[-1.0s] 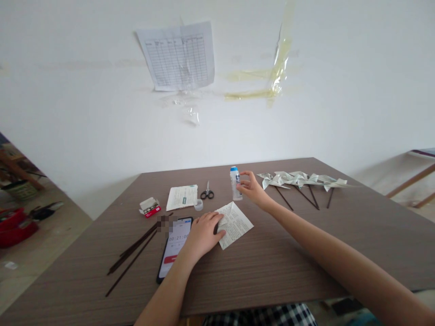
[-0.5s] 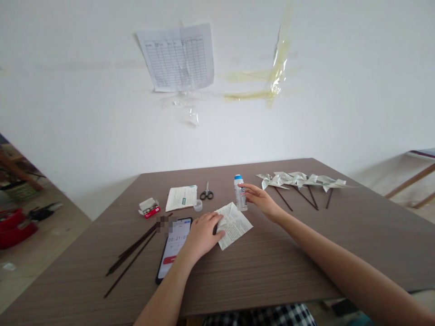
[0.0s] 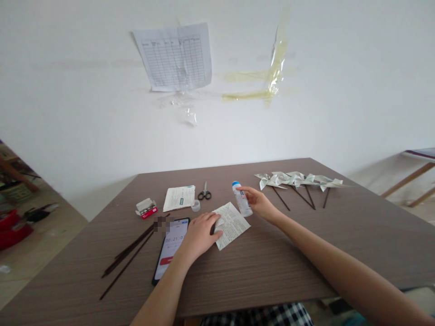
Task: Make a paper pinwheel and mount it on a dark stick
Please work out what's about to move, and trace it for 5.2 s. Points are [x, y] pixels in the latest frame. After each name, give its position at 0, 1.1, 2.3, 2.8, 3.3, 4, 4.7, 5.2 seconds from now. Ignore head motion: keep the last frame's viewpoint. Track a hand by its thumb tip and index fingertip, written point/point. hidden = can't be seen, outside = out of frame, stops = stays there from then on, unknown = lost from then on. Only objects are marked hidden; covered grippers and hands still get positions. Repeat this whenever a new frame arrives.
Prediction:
glue bottle with blue top: [241, 198] [236, 202] [242, 196] [246, 191] [245, 190] [244, 189] [224, 181] [214, 179]
right hand: [240, 207]/[235, 192] [227, 205]/[238, 212] [234, 198]/[238, 205] [240, 197]/[239, 185] [245, 202]/[238, 184] [242, 193]/[246, 194] [222, 186]/[223, 180] [213, 183]/[213, 179]

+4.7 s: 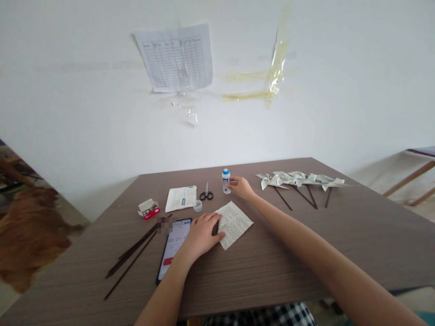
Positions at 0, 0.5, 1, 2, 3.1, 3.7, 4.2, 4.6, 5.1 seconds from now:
glue bottle with blue top: [226, 181] [216, 179] stops
right hand: [224, 187]/[226, 180] [215, 184]/[215, 179] unknown

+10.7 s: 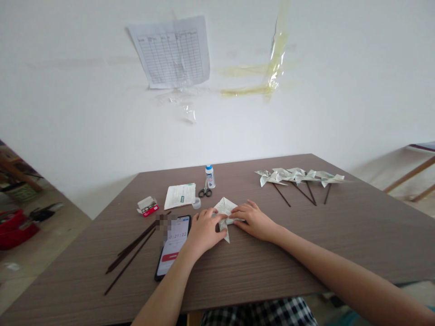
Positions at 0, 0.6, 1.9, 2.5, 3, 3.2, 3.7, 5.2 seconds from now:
left hand: [223, 230]/[227, 218] [223, 230]/[227, 218] [223, 231]/[227, 216] [223, 230]/[227, 218] [223, 230]/[226, 213] [222, 230]/[227, 217] [223, 230]/[227, 216] [216, 217]/[218, 208]
right hand: [235, 221]/[227, 220] [235, 222]/[227, 221] [236, 221]/[228, 221] [236, 220]/[228, 222] [236, 222]/[228, 221] [236, 221]/[228, 221] [236, 221]/[229, 220] [243, 216]/[234, 216]

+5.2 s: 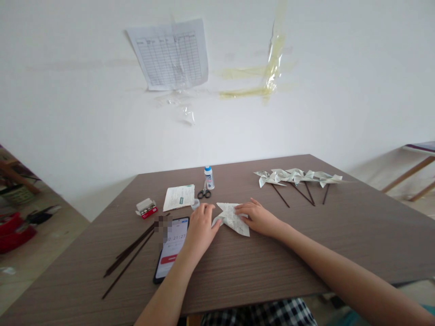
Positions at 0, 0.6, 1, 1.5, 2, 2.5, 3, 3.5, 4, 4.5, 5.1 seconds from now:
left hand: [215, 219]/[217, 210] [223, 227]/[224, 216] [222, 230]/[227, 215] [222, 230]/[226, 218] [223, 230]/[227, 216] [223, 230]/[228, 220] [223, 230]/[227, 220] [222, 230]/[228, 215] [221, 230]/[224, 213] [220, 230]/[224, 212] [217, 230]/[222, 210]
right hand: [242, 218]/[233, 217] [238, 220]/[232, 220] [235, 223]/[227, 221] [236, 222]/[228, 221] [239, 221]/[229, 220] [239, 219]/[230, 220] [240, 219]/[230, 219] [240, 220]/[230, 220] [240, 219]/[229, 218] [241, 217]/[229, 211] [240, 199]/[232, 189]

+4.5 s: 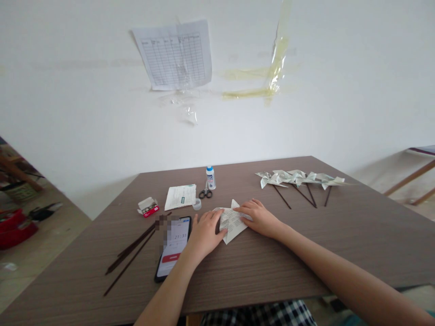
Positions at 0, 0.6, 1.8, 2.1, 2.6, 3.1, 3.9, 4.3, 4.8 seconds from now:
glue bottle with blue top: [211, 177] [211, 177] [210, 178] [215, 177] [234, 181] [239, 190] [239, 193] [242, 193] [238, 195]
right hand: [243, 218]/[231, 211] [242, 199]/[233, 190] [208, 182]/[208, 172] [213, 180]/[215, 174] [231, 184]/[232, 173] [236, 191]/[243, 187] [242, 200]/[235, 188] [238, 202]/[234, 185] [232, 199]/[240, 202]

